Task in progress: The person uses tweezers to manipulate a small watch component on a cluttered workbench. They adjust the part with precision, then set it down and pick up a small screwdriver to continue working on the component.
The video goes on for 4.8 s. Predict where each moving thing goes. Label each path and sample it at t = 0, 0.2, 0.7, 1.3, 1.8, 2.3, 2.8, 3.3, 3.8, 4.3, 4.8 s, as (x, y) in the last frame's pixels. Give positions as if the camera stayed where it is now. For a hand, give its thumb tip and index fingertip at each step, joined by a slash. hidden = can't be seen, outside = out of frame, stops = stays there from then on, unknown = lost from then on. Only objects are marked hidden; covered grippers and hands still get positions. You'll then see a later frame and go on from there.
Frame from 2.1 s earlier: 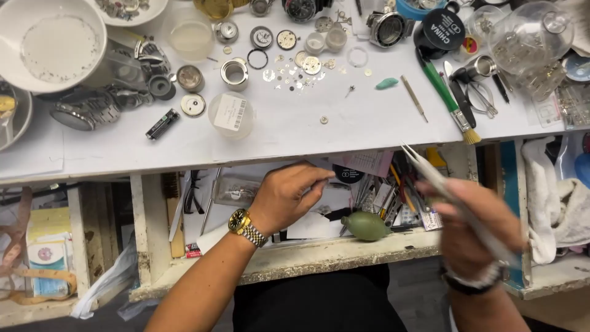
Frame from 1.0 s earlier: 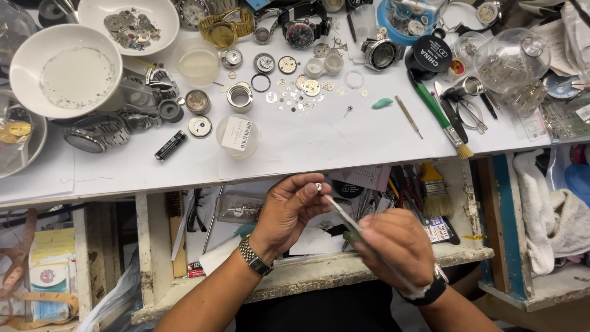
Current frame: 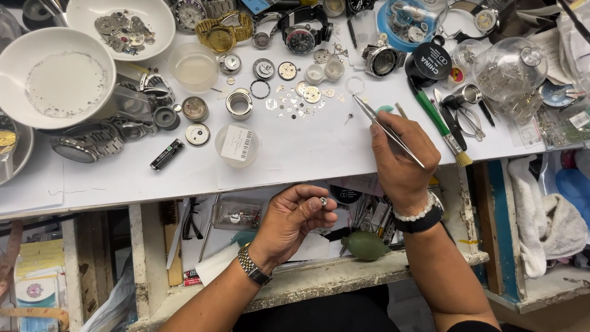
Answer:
long silver tweezers: (389, 132) (396, 137) (381, 232) (376, 234) (383, 211) (402, 224) (411, 236) (402, 234) (403, 228) (389, 234) (381, 238)
small round watch component: (324, 201) (324, 202) (310, 195) (314, 198) (321, 194) (342, 192) (347, 185) (340, 186) (330, 194) stops
left hand: (319, 199)/(326, 192) (318, 200)/(326, 192) (313, 195)/(322, 188) (317, 197)/(326, 190) (321, 196)/(327, 187) (329, 194)/(332, 187) (333, 199)/(332, 188) (331, 203)/(331, 192) stops
right hand: (375, 122)/(382, 112) (383, 129)/(387, 120) (373, 232)/(375, 218) (367, 235)/(370, 221) (354, 268)/(380, 195) (398, 227)/(403, 196) (410, 230)/(399, 220) (382, 222)/(393, 210) (387, 221)/(389, 206) (367, 221)/(370, 214) (358, 222)/(360, 215)

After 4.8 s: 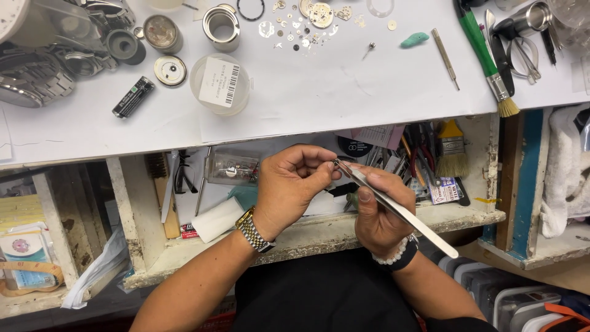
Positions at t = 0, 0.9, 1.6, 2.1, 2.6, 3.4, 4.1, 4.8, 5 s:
long silver tweezers: (395, 207) (387, 216) (385, 214) (389, 206) (388, 207) (385, 210) (389, 205) stops
right hand: (368, 186)/(372, 179) (358, 190)/(364, 184) (358, 187)/(363, 183) (359, 181)/(362, 178) (360, 184)/(365, 179) (355, 184)/(361, 181) (360, 181)/(365, 176) (366, 180)/(369, 177) (361, 180)/(367, 177)

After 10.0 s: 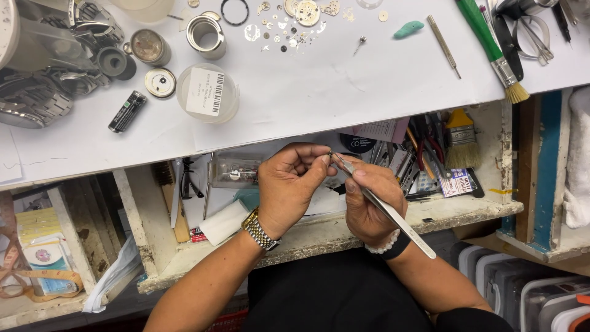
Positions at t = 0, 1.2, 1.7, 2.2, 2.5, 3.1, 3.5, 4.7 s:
long silver tweezers: (381, 204) (378, 210) (379, 211) (382, 210) (401, 199) (424, 191) (379, 159) (383, 199)
right hand: (351, 177)/(356, 175) (348, 184)/(352, 181) (347, 186)/(352, 185) (345, 187)/(349, 184) (372, 183)/(377, 178) (390, 179)/(390, 170) (382, 168)/(365, 145) (391, 231)/(383, 224)

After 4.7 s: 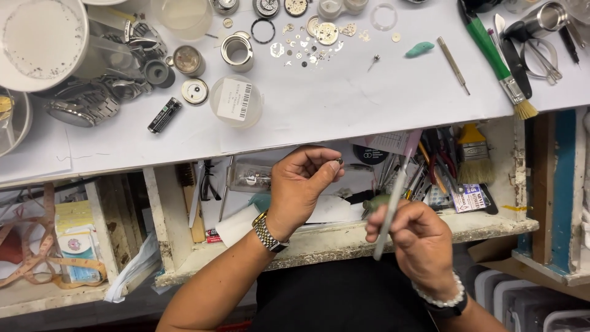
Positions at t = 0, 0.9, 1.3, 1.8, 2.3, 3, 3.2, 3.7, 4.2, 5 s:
long silver tweezers: (392, 203) (354, 167) (348, 166) (378, 179) (434, 176) (415, 193) (408, 198) (406, 200) (404, 202) (408, 196)
right hand: (399, 233)/(392, 228) (364, 176)/(355, 160) (361, 173)/(350, 158) (382, 181)/(384, 152) (413, 176)/(398, 159) (372, 176)/(384, 166) (368, 176)/(379, 170) (366, 176)/(376, 170) stops

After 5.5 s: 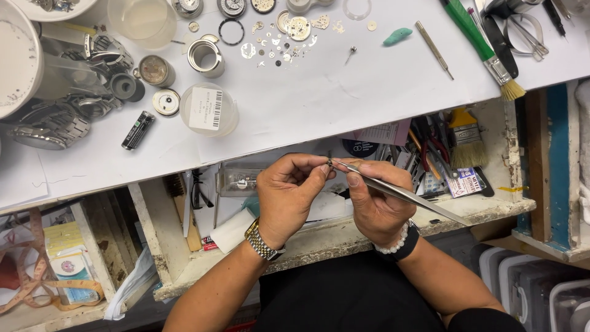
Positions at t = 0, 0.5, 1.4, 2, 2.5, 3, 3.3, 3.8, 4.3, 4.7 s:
long silver tweezers: (398, 192) (397, 193) (399, 198) (399, 199) (392, 208) (390, 208) (385, 212) (385, 215) (393, 212) (391, 214)
right hand: (355, 173)/(364, 170) (353, 173)/(362, 171) (355, 176)/(365, 175) (356, 177)/(365, 176) (349, 180)/(359, 179) (347, 182)/(358, 181) (345, 183)/(354, 183) (346, 184)/(354, 183) stops

